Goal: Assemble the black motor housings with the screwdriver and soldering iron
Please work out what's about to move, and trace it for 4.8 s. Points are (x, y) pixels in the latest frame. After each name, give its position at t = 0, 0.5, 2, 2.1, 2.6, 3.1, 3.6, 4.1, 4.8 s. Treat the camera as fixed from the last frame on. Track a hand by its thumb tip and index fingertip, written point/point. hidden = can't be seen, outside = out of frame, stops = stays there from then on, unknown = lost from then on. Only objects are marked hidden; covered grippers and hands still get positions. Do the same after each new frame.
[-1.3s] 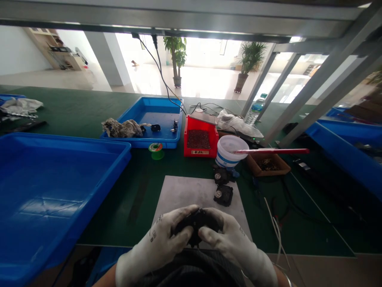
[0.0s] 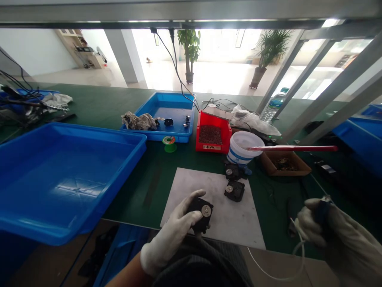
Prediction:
black motor housing: (199, 215) (194, 217) (195, 218) (195, 215) (197, 212) (205, 221) (203, 215) stops
black housing cover with silver motor: (205, 212) (201, 219) (202, 222) (203, 219) (201, 218) (211, 233) (201, 224) (207, 225) (210, 220)
blue connector with white cable: hidden (219, 218) (215, 212) (215, 212) (217, 211) (220, 211) (220, 216) (221, 204) (222, 214)
left hand: (201, 212)/(203, 192) (199, 223)/(202, 200) (197, 227)/(207, 202) (198, 227)/(205, 200) (196, 218)/(199, 199) (199, 212)/(201, 190) (203, 222)/(210, 210) (198, 216)/(204, 196) (215, 222)/(212, 203)

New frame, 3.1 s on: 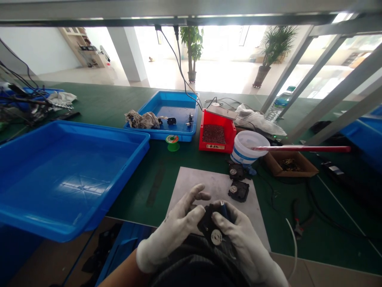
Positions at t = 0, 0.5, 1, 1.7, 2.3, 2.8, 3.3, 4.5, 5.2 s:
black motor housing: (209, 222) (207, 215) (206, 213) (208, 214) (205, 218) (203, 219) (203, 220) (203, 219) (204, 224)
black housing cover with silver motor: (215, 234) (205, 225) (211, 225) (215, 220) (213, 221) (213, 223) (212, 224) (210, 218) (213, 230)
blue connector with white cable: (224, 211) (224, 217) (225, 204) (227, 215) (230, 228) (224, 226) (222, 227) (227, 219) (223, 234)
left hand: (203, 212)/(204, 190) (208, 222)/(214, 211) (202, 216)/(207, 196) (220, 223)/(216, 204) (213, 223)/(212, 204) (214, 227)/(215, 206) (213, 227)/(216, 207) (205, 219)/(205, 201) (214, 231)/(215, 209)
right hand: (211, 210)/(209, 207) (209, 214)/(209, 211) (206, 203)/(209, 205) (214, 219)/(212, 205) (232, 216)/(224, 206) (226, 212)/(221, 202) (224, 215)/(217, 204) (228, 209)/(220, 208) (224, 217)/(220, 212)

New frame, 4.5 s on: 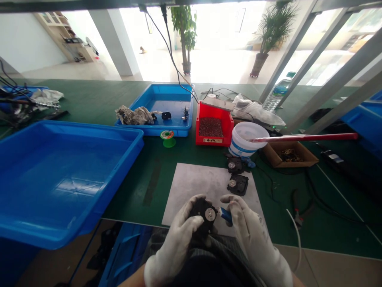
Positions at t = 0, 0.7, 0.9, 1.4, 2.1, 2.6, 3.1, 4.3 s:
black housing cover with silver motor: (209, 214) (212, 227) (212, 228) (212, 227) (212, 227) (212, 227) (211, 227) (209, 216)
blue connector with white cable: (226, 214) (222, 231) (222, 231) (221, 230) (220, 230) (221, 230) (220, 230) (232, 212)
left hand: (203, 216)/(204, 197) (213, 229)/(213, 205) (212, 228)/(213, 204) (213, 228)/(214, 204) (213, 228)/(215, 205) (212, 229)/(216, 205) (212, 229)/(216, 206) (206, 221)/(206, 197)
right hand: (227, 205)/(219, 203) (223, 214)/(218, 209) (223, 213)/(219, 208) (222, 213)/(217, 209) (221, 213)/(215, 212) (223, 214)/(215, 209) (221, 213)/(213, 209) (231, 199)/(223, 199)

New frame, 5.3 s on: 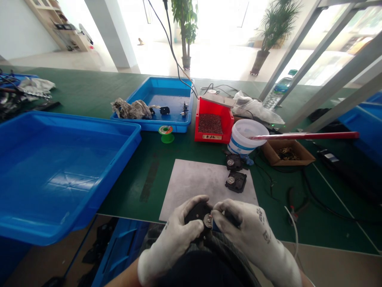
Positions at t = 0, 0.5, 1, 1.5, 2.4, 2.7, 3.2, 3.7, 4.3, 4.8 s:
black motor housing: (198, 215) (198, 215) (198, 215) (199, 215) (200, 213) (199, 213) (200, 214) (199, 213) (198, 212) (189, 188)
black housing cover with silver motor: (207, 220) (207, 220) (207, 220) (207, 219) (208, 218) (208, 219) (209, 220) (208, 219) (206, 217) (196, 185)
blue connector with white cable: (216, 224) (216, 225) (216, 226) (216, 226) (221, 221) (221, 221) (222, 222) (221, 222) (220, 220) (250, 198)
left hand: (207, 224)/(209, 199) (206, 225)/(209, 200) (207, 224)/(209, 200) (205, 223)/(209, 199) (208, 221)/(208, 197) (208, 221)/(207, 197) (207, 221)/(207, 198) (207, 221)/(208, 198) (207, 219)/(207, 196) (182, 176)/(189, 167)
right hand: (215, 212)/(216, 218) (215, 213)/(215, 219) (214, 212)/(214, 219) (215, 211)/(214, 220) (219, 207)/(215, 216) (218, 207)/(215, 217) (219, 208)/(215, 217) (217, 208)/(215, 217) (215, 207)/(212, 216) (278, 171)/(283, 164)

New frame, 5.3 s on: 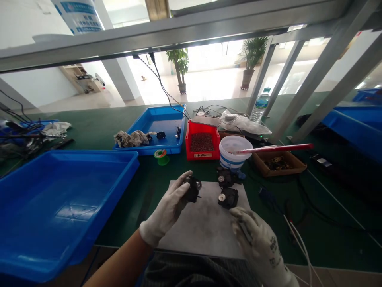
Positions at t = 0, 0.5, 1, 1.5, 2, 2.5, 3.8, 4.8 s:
black motor housing: (190, 189) (194, 229) (187, 237) (189, 234) (182, 223) (185, 215) (176, 204) (183, 195)
black housing cover with silver motor: (196, 188) (199, 229) (192, 235) (194, 232) (188, 223) (191, 214) (200, 183) (197, 173)
left hand: (190, 184)/(192, 173) (196, 225)/(203, 216) (188, 208)/(205, 237) (179, 206)/(211, 226) (178, 199)/(198, 218) (183, 192)/(199, 209) (170, 206)/(181, 198) (186, 199)/(191, 185)
right hand: (235, 219)/(230, 210) (185, 251)/(205, 230) (191, 240)/(204, 245) (188, 241)/(204, 241) (179, 228)/(197, 227) (182, 218)/(200, 218) (199, 175)/(206, 183) (225, 192)/(224, 199)

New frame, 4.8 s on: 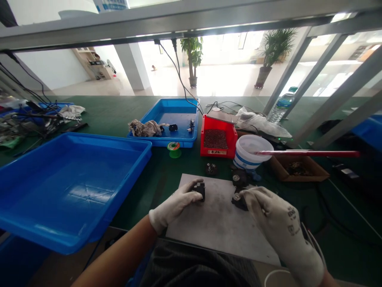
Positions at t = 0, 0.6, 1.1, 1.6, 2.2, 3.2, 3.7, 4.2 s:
black motor housing: (199, 191) (216, 192) (193, 189) (190, 203) (187, 205) (185, 206) (182, 206) (185, 204)
small round black gear: hidden hidden (217, 199) (217, 199) (214, 198) (189, 195) (188, 196) hidden
left hand: (202, 195)/(205, 181) (218, 203)/(218, 178) (191, 198)/(195, 174) (183, 218)/(190, 188) (182, 220)/(190, 189) (182, 221)/(191, 189) (179, 216)/(191, 189) (182, 210)/(189, 189)
right hand: (247, 192)/(243, 200) (254, 232)/(249, 235) (252, 232)/(246, 233) (230, 199)/(224, 196) (216, 191)/(216, 194) (193, 190)/(192, 194) (193, 193)/(191, 196) (206, 190)/(200, 185)

